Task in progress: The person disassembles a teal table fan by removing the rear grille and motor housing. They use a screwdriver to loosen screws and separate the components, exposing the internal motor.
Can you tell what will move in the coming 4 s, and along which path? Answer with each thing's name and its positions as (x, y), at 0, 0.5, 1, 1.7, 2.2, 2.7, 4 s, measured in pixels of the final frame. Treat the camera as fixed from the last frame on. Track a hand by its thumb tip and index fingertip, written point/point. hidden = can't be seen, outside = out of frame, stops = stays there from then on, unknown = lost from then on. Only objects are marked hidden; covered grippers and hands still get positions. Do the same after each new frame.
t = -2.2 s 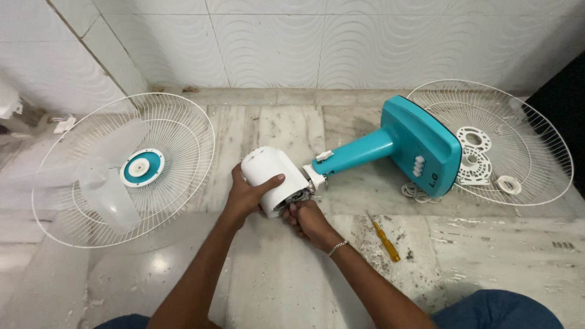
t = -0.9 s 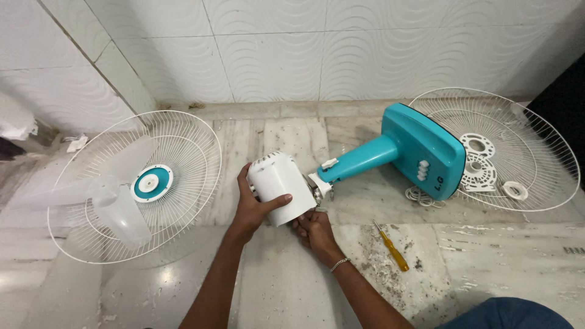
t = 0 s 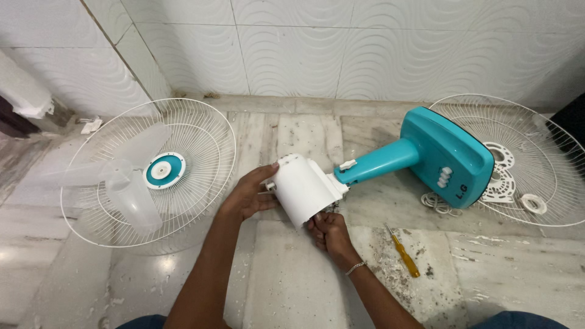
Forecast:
white plastic motor housing: (304, 188) (302, 189) (300, 188) (296, 188) (295, 186) (294, 184) (281, 179)
left hand: (276, 165)/(272, 169) (270, 173)/(270, 165) (276, 165)/(265, 165) (273, 164)/(257, 171) (275, 166)/(260, 166) (269, 163)/(262, 166) (275, 167)/(246, 163)

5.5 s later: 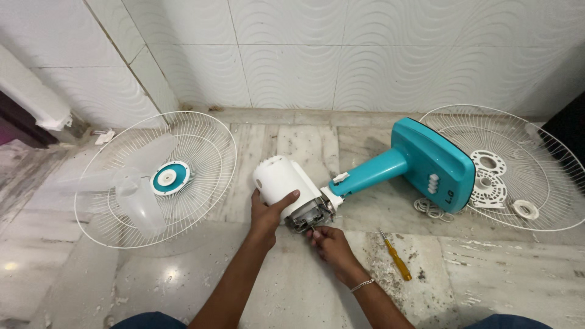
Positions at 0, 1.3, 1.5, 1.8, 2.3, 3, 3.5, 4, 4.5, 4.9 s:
white plastic motor housing: (285, 186) (278, 186) (281, 182) (282, 184) (270, 161) (267, 164) (269, 176) (277, 185) (304, 194) (314, 193)
left hand: (297, 194)/(267, 184) (281, 183)/(280, 194) (287, 186)/(270, 191) (288, 187)/(267, 192) (276, 165)/(259, 159) (253, 157)/(268, 164) (255, 168)/(264, 177) (242, 170)/(286, 176) (268, 172)/(315, 190) (272, 176)/(287, 181)
right hand: (314, 233)/(307, 237) (322, 235)/(312, 237) (322, 236)/(312, 237) (324, 238)/(312, 235) (325, 249)/(314, 246) (323, 241)/(314, 244) (320, 236)/(309, 241) (332, 225)/(332, 226) (331, 210)/(339, 176) (336, 211)/(343, 176)

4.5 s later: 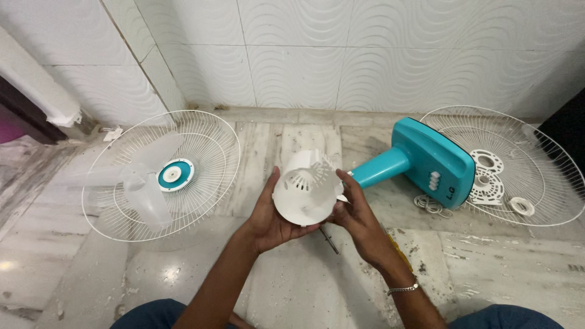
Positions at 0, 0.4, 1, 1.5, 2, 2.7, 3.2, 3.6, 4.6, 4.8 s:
white plastic motor housing: (306, 188) (316, 187) (305, 188) (315, 177) (315, 173) (293, 155) (193, 141) (191, 151) (193, 151) (196, 154)
left hand: (272, 167)/(317, 185) (276, 171)/(290, 177) (296, 182)/(265, 167) (318, 198)/(295, 178) (314, 202)/(287, 180) (309, 192)/(259, 149) (202, 149)/(171, 154) (201, 152)/(167, 162) (202, 174)/(163, 175) (200, 182)/(162, 178)
right hand: (333, 203)/(341, 171) (337, 205)/(345, 171) (325, 211)/(346, 175) (336, 199)/(353, 172) (312, 225)/(338, 169) (312, 222)/(329, 177) (354, 198)/(373, 173) (360, 204)/(374, 183) (361, 202)/(374, 182) (364, 201)/(377, 179)

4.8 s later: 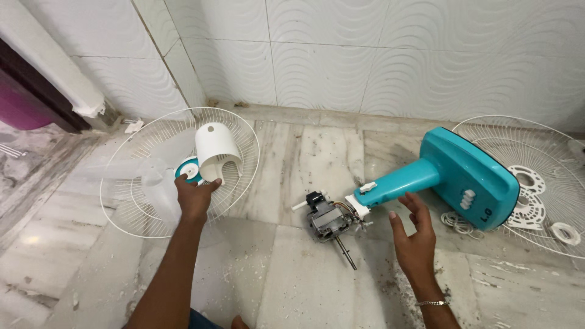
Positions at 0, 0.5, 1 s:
left hand: (221, 181)/(184, 175) (233, 181)/(191, 167) (327, 221)/(290, 179)
right hand: (392, 215)/(407, 193) (409, 209)/(423, 185) (487, 222)/(517, 201)

